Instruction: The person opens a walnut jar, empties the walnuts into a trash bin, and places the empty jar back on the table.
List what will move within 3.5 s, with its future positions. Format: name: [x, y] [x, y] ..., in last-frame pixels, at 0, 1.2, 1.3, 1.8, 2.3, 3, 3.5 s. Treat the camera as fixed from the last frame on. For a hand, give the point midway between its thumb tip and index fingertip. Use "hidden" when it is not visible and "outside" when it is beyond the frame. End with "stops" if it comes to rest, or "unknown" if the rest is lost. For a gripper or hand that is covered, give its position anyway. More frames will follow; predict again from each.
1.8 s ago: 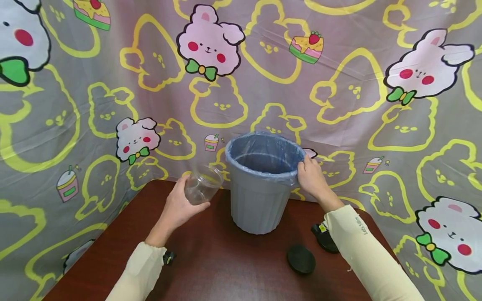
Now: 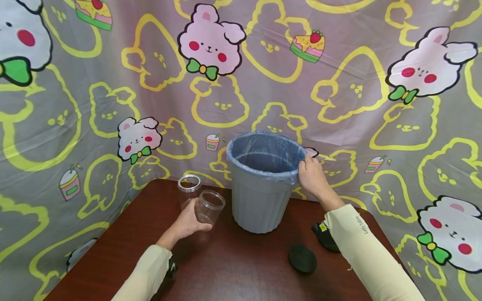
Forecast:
clear plastic jar: [209, 208] [211, 214] [211, 214] [209, 215] [206, 216] stops
left hand: [206, 214] [208, 220] [209, 221] [208, 222] [203, 221] [204, 223] [202, 225]

